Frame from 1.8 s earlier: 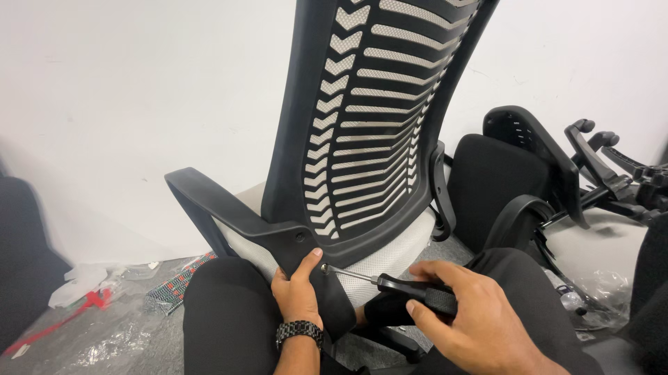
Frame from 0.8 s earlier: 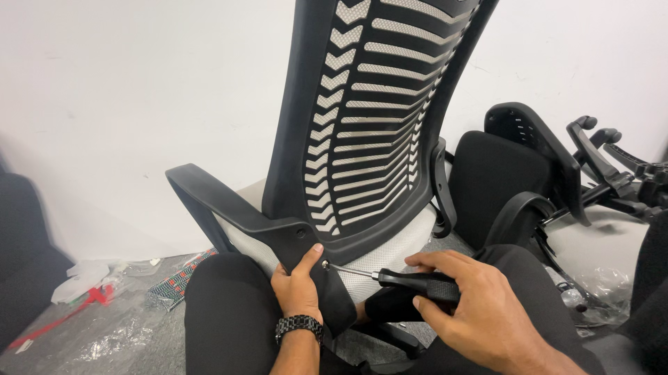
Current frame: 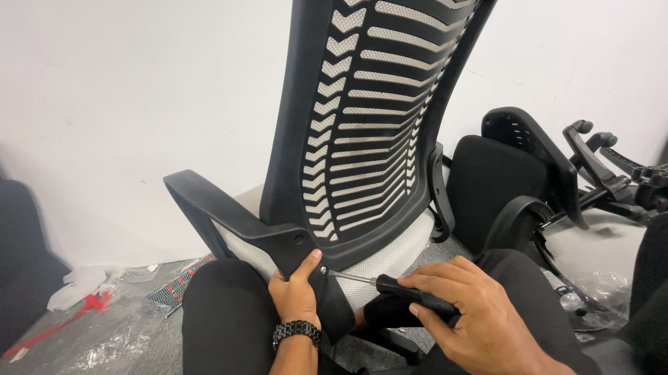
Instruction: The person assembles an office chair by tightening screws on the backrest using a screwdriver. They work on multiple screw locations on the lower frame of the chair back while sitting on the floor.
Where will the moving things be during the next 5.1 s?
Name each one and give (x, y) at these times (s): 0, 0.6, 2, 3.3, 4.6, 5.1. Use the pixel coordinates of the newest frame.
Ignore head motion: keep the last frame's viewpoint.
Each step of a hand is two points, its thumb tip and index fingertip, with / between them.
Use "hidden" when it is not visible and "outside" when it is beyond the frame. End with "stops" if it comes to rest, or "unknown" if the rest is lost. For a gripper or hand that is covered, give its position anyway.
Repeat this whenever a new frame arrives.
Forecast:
black-handled screwdriver: (395, 285) (393, 283) (393, 267) (397, 271) (393, 283) (391, 283)
right hand: (411, 310)/(402, 282) (414, 305)/(406, 281) (419, 285)/(420, 242) (434, 281)/(426, 237) (423, 309)/(414, 267) (407, 303)/(391, 273)

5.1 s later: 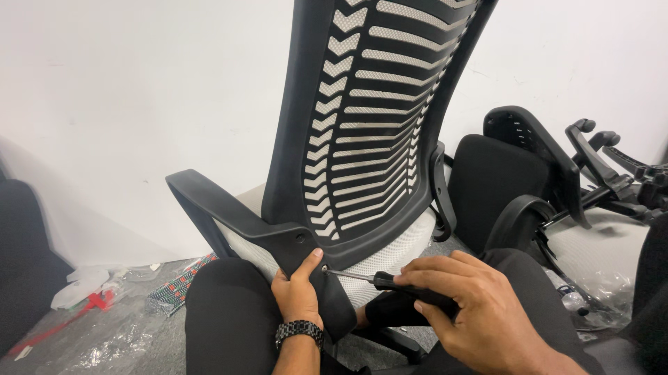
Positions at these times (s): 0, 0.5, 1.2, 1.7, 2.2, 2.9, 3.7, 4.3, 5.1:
left hand: (318, 251)/(310, 249) (319, 249)/(311, 248) (320, 249)/(312, 250) (318, 250)/(310, 249) (319, 251)/(309, 252) (318, 249)/(309, 248) (318, 250)/(309, 249) (318, 260)/(307, 255) (326, 264)/(310, 250)
right hand: (409, 303)/(393, 272) (420, 306)/(403, 275) (422, 318)/(420, 299) (417, 306)/(414, 285) (427, 314)/(415, 291) (425, 299)/(417, 275) (411, 293)/(412, 272) (404, 288)/(410, 276) (410, 299)/(416, 285)

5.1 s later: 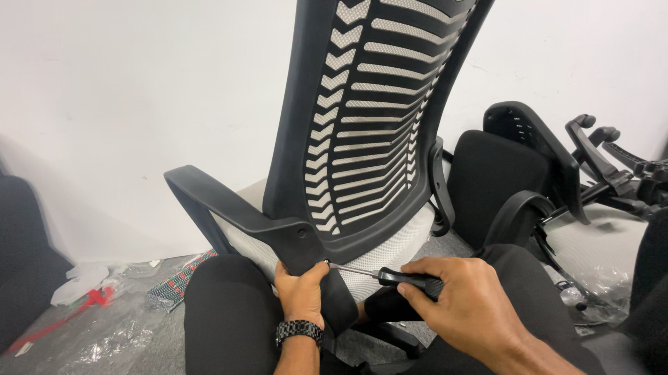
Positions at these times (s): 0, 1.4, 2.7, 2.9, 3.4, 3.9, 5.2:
left hand: (325, 261)/(308, 248) (312, 272)/(301, 270) (314, 271)/(303, 268) (314, 270)/(303, 268) (314, 270)/(304, 269) (313, 268)/(305, 267) (311, 243)/(304, 252)
right hand: (409, 295)/(415, 281) (413, 302)/(395, 276) (416, 300)/(407, 257) (414, 291)/(415, 281) (418, 293)/(414, 279) (420, 299)/(413, 265) (410, 295)/(422, 309)

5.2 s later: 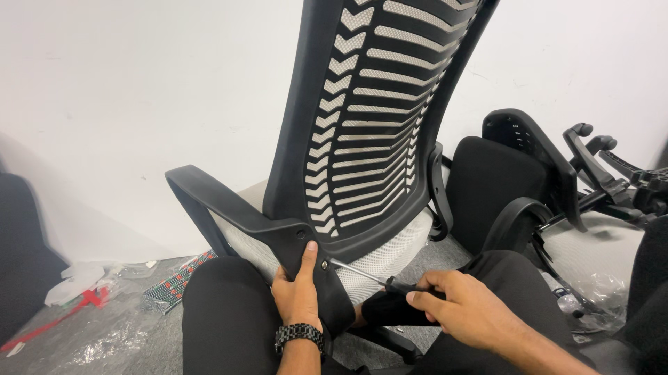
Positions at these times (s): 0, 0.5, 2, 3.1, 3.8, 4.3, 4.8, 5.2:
black-handled screwdriver: (392, 283) (388, 287) (377, 296) (319, 281) outside outside outside (271, 276)
small metal screw: (325, 265) (325, 265) (324, 261) (280, 263) outside outside outside outside
left hand: (311, 243)/(304, 252) (313, 247)/(309, 253) (324, 263)/(321, 256) (278, 270)/(273, 258) outside outside outside (232, 308)/(198, 295)
right hand: (409, 297)/(421, 311) (407, 305)/(410, 286) (393, 323)/(389, 305) (332, 309)/(323, 297) outside outside outside (277, 301)/(271, 306)

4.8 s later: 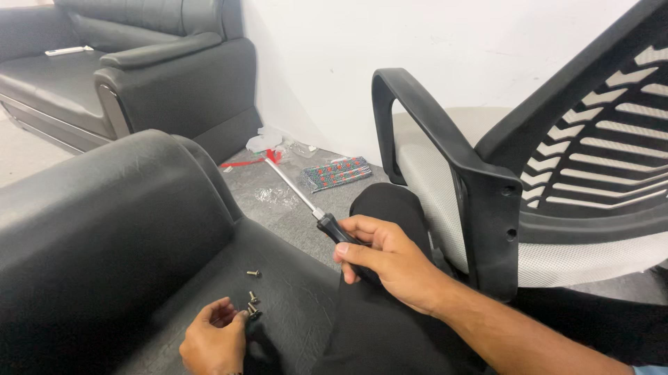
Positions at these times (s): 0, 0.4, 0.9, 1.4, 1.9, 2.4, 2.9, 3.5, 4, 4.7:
black-handled screwdriver: (323, 219) (467, 196) outside outside outside outside outside outside outside outside
black and white mesh office chair: (553, 182) (553, 182) (643, 158) outside outside outside outside outside stops
left hand: (243, 315)/(228, 304) (406, 209)/(381, 184) (501, 217)/(437, 176) (431, 192)/(406, 161) (415, 182)/(398, 156) (489, 191)/(434, 163) outside outside outside outside
right hand: (339, 249)/(325, 241) (463, 222)/(453, 223) (650, 265)/(636, 269) outside outside outside outside outside outside outside

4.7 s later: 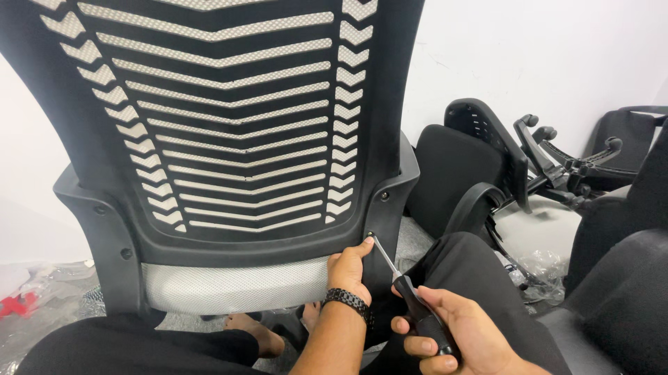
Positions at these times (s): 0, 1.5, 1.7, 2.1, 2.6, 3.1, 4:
black-handled screwdriver: (405, 288) (423, 271) (424, 266) (423, 281) (422, 283) (422, 282) (417, 276)
left hand: (370, 238)/(360, 246) (385, 243)/(382, 242) (384, 246)/(380, 248) (386, 248)/(385, 249) (384, 248)/(372, 242) (388, 243)/(386, 243) (390, 244)/(392, 250)
right hand: (415, 287)/(388, 291) (433, 273)/(419, 288) (445, 269)/(423, 276) (437, 282)/(418, 300) (436, 289)/(416, 302) (435, 287)/(413, 293) (431, 278)/(411, 293)

